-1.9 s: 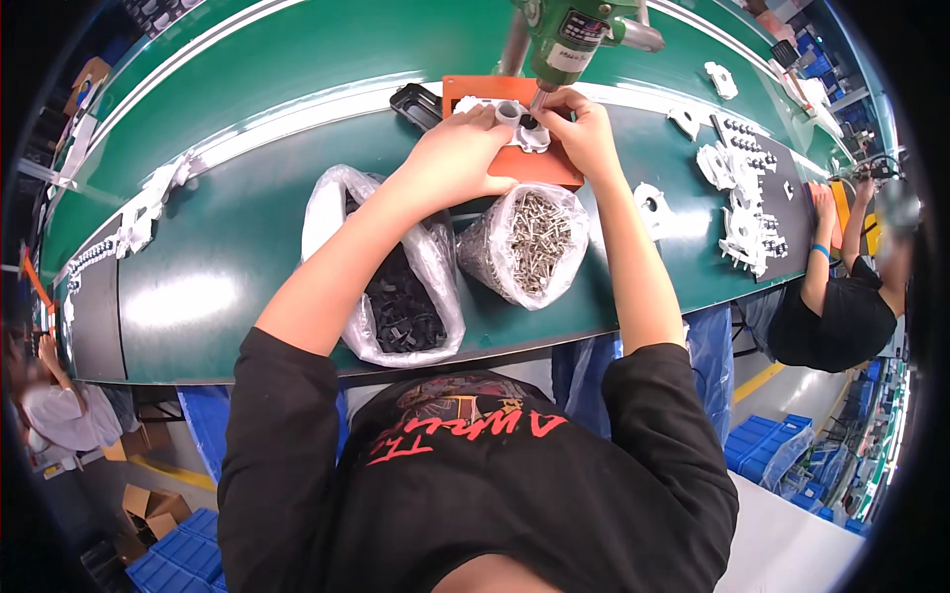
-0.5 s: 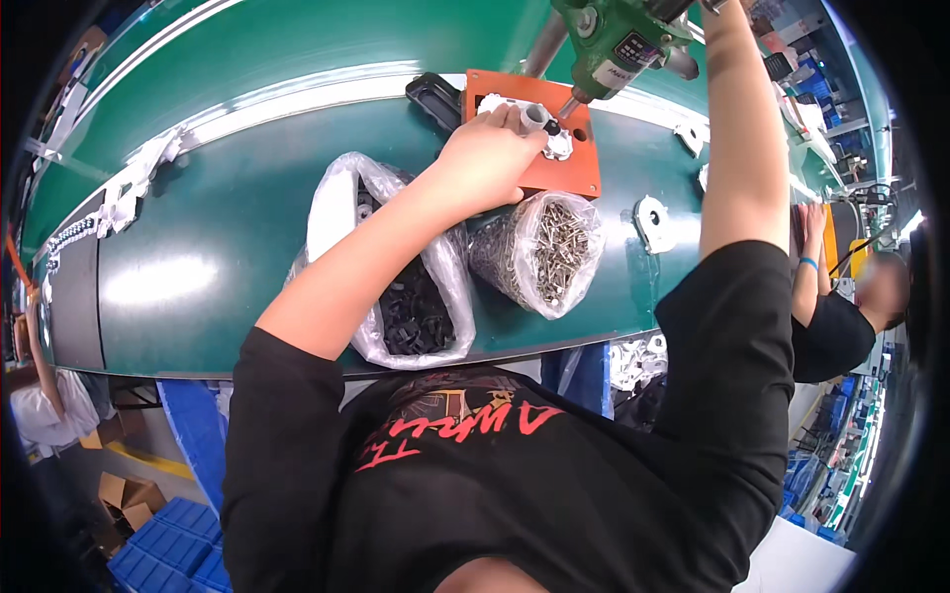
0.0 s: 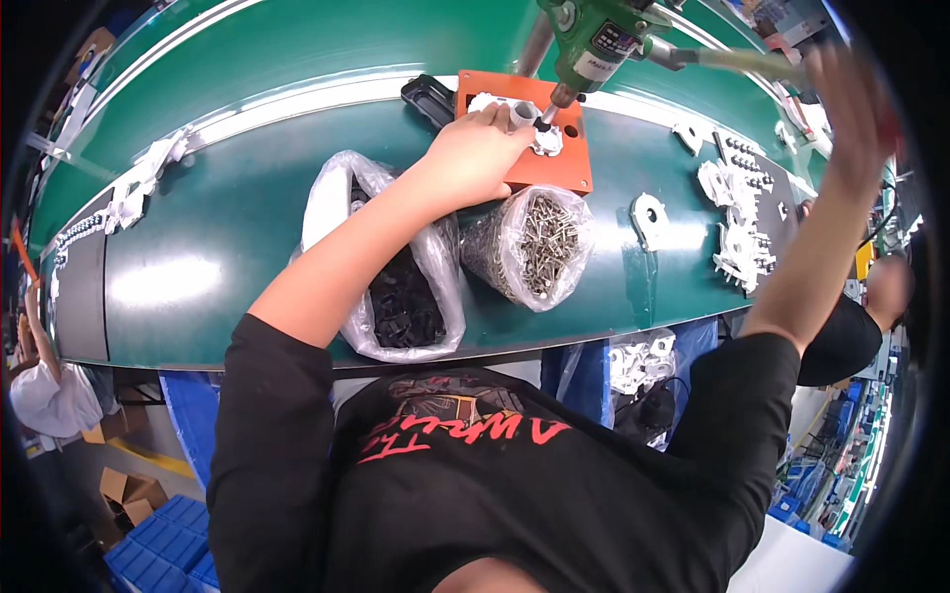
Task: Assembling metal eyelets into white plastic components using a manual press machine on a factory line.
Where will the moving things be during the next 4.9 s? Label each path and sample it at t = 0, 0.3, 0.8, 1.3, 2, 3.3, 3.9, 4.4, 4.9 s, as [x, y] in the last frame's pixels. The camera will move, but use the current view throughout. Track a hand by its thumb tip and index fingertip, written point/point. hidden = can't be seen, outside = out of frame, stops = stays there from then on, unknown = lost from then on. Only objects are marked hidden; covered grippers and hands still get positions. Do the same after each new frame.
metal press lever: [697, 75] [702, 143] [699, 25] hidden hidden hidden hidden hidden hidden
white plastic assembly: [520, 122] [527, 128] [545, 140] [337, 6] [337, 6] [337, 6] [337, 6] hidden hidden
white plastic housing with socket: hidden hidden [172, 141] [172, 141] [259, 165] [460, 299] [500, 313] [412, 228] [409, 261]
white plastic plate with pegs: [649, 221] [649, 221] [649, 221] [663, 238] [631, 235] [488, 307] [521, 318] [428, 208] [425, 236]
left hand: [496, 178]/[510, 131] [516, 179]/[520, 126] [537, 137]/[537, 105] [284, 78]/[260, 58] [232, 160]/[230, 126] [451, 283]/[460, 239] [475, 296]/[463, 241] [399, 255]/[392, 242] [391, 273]/[384, 258]

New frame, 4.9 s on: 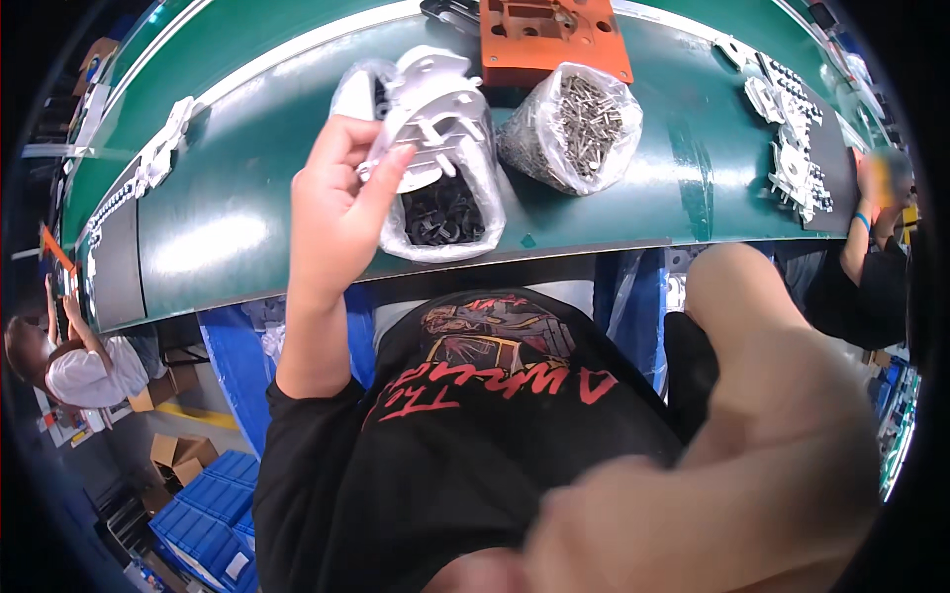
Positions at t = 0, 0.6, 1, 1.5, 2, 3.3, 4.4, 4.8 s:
white plastic housing with socket: [416, 122] [406, 143] [399, 129] [544, 11] [543, 14] [536, 14] [548, 10] [540, 12]
white plastic plate with pegs: [435, 104] [419, 126] [409, 112] hidden hidden hidden hidden hidden
small black plastic piece: hidden hidden hidden hidden hidden outside [571, 13] [571, 13]
small metal pin: hidden hidden hidden hidden hidden hidden [600, 25] [569, 13]
left hand: [402, 148]/[393, 135] [391, 174]/[382, 161] [385, 162]/[371, 153] [522, 24]/[533, 15] [530, 31]/[530, 23] outside [554, 61]/[546, 22] [552, 59]/[539, 29]
right hand: [634, 466]/[648, 419] [696, 445]/[704, 425] [615, 389]/[617, 371] [598, 135]/[593, 125] [578, 134]/[574, 114] [584, 120]/[586, 110] [616, 14]/[612, 9] [570, 13]/[571, 10]

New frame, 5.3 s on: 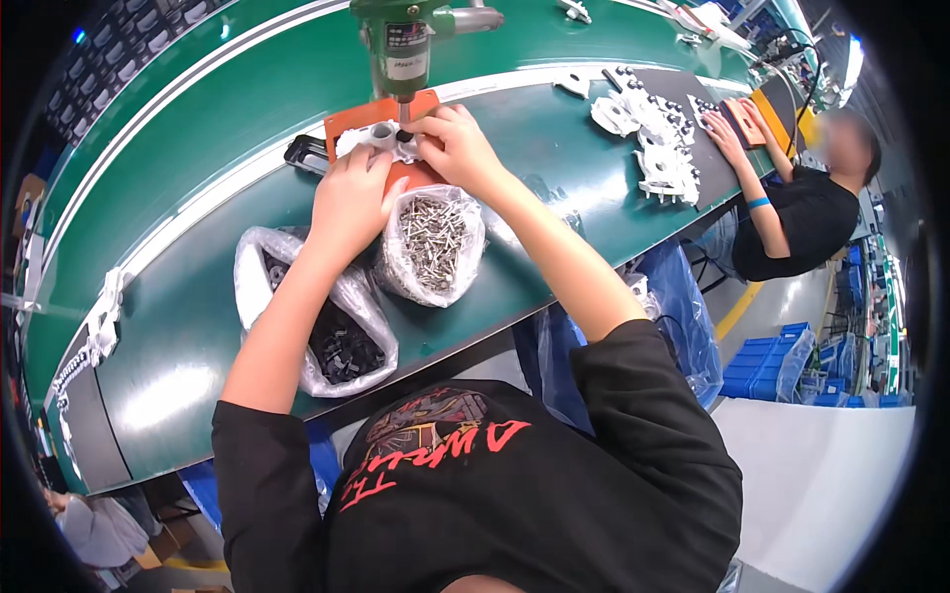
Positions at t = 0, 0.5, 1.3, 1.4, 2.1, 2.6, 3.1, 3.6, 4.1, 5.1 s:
metal press lever: [478, 4] [478, 4] outside [491, 35] outside outside stops
white plastic housing with socket: [377, 142] [360, 146] [364, 142] [362, 143] [380, 143] [389, 136] [399, 136] [380, 131] [340, 161] [268, 82]
white plastic housing with socket: hidden hidden hidden hidden hidden hidden hidden hidden [99, 313] [116, 286]
bunch of white plastic plates: [665, 172] [665, 172] [665, 172] [665, 172] [665, 172] [618, 181] [527, 201] stops
bunch of white plastic plates: [622, 114] [622, 114] [622, 114] [622, 114] [622, 114] [622, 114] [620, 119] [543, 134] stops
white plastic plate with pegs: [573, 85] [573, 85] [573, 85] [573, 85] [573, 85] [573, 85] [573, 85] [573, 85] [553, 88] hidden
left hand: [398, 181]/[384, 157] [403, 181]/[387, 160] [410, 179]/[394, 156] [407, 180]/[392, 157] [367, 159]/[353, 132] [369, 156]/[355, 130] [380, 155]/[364, 128] [372, 152]/[358, 126] [404, 143]/[395, 119] [133, 289]/[116, 278]
right hand: [418, 141]/[408, 130] [496, 84]/[487, 69] unknown

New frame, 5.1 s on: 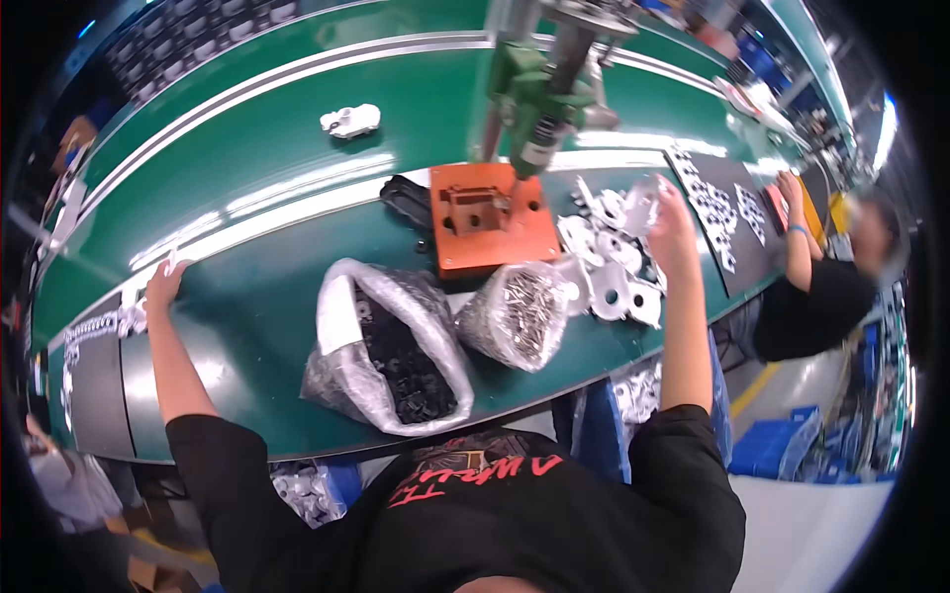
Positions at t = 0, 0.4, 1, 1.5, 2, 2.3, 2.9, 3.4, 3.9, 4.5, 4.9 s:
white plastic housing with socket: [163, 264] [299, 238] [417, 413] [390, 358] [396, 357] [449, 307] [508, 198] [487, 207] stops
white plastic plate with pegs: [643, 208] [526, 288] [455, 300] [426, 325] [414, 327] [486, 264] hidden hidden hidden hidden hidden
left hand: [179, 271]/[162, 255] [298, 257]/[278, 202] [399, 335]/[390, 234] [334, 276]/[381, 296] [350, 299]/[373, 315] [431, 325]/[417, 293] [512, 216]/[508, 210] [479, 225]/[484, 214] [393, 342]/[385, 330] [407, 360]/[399, 352] [434, 239]/[425, 233]
right hand: [660, 193]/[650, 175] [525, 328]/[533, 242] [453, 329]/[451, 240] [418, 353]/[439, 267] [411, 369]/[428, 288] [510, 325]/[523, 212] [533, 307]/[528, 285] [515, 308]/[518, 295] [522, 299]/[524, 292] [539, 290]/[529, 282] [540, 282]/[534, 274]

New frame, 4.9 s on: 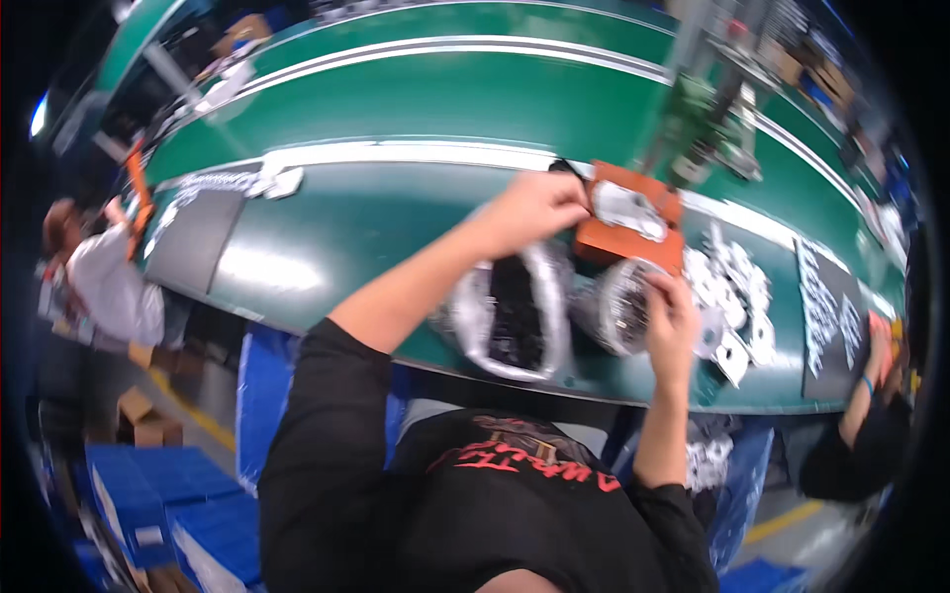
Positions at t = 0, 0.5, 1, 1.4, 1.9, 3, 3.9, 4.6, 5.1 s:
metal press lever: [745, 123] [745, 123] [745, 123] [745, 123] [745, 123] [745, 123] [756, 122] [754, 237] [746, 139]
small black plastic piece: [585, 200] [655, 204] [651, 211] stops
small metal pin: hidden [669, 277] [682, 209] [655, 206] [652, 208] [654, 213] hidden hidden hidden
left hand: [580, 212]/[574, 207] [647, 194]/[642, 192] [645, 203]/[642, 193] [647, 196]/[646, 180] [627, 236]/[628, 205] [628, 259]/[625, 218] [629, 257]/[633, 225] [627, 262]/[628, 226] [630, 214]/[632, 186]
right hand: [653, 287]/[651, 278] [674, 282]/[673, 274] [685, 214]/[685, 211] [667, 203]/[667, 200] [652, 209]/[658, 207] [672, 237]/[654, 213] [791, 97]/[775, 95] [693, 374]/[715, 356] [786, 77]/[758, 71]

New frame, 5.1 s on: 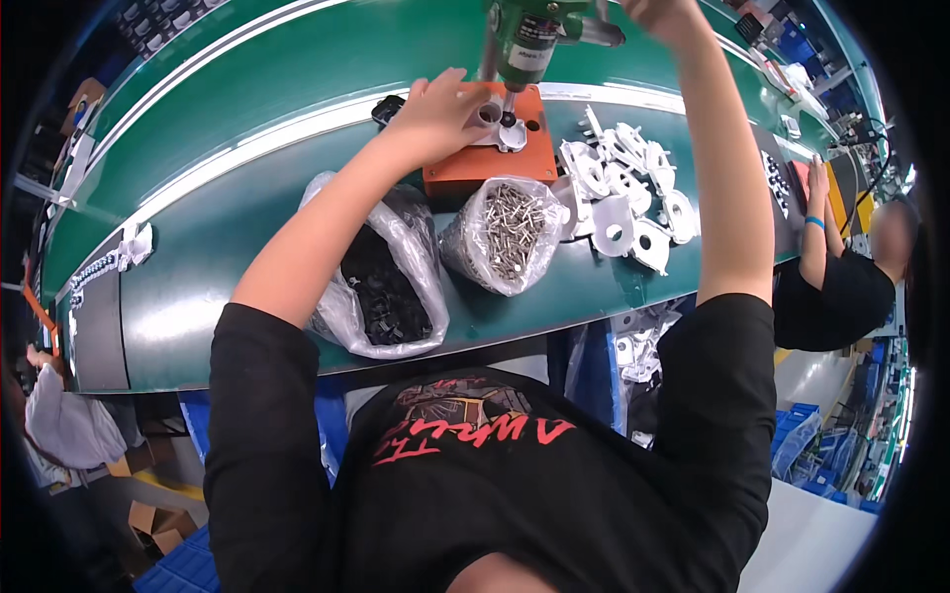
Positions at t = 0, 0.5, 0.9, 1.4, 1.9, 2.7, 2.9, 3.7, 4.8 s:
white plastic housing with socket: [488, 125] [420, 61] [368, 57] stops
white plastic housing with socket: [138, 245] [138, 245] [139, 231] [159, 228] [372, 311] [393, 293] [406, 289] [452, 224] [473, 131]
white plastic plate with pegs: [612, 225] [612, 225] [617, 233] [661, 213] [424, 265] [422, 269] [440, 268] [473, 231] hidden
left hand: [483, 128]/[477, 96] [422, 57]/[382, 44] [174, 207]/[149, 204] [159, 223]/[152, 220] [393, 276]/[395, 252] [386, 272]/[393, 250] [404, 274]/[411, 254] [429, 253]/[421, 224] [429, 170]/[420, 157]
right hand: outside [642, 221]/[634, 193] [629, 249]/[625, 238] [663, 206]/[663, 195] [436, 266]/[421, 179] [433, 241]/[407, 220] [459, 220]/[426, 202] [512, 204]/[488, 179] [510, 219]/[513, 211]

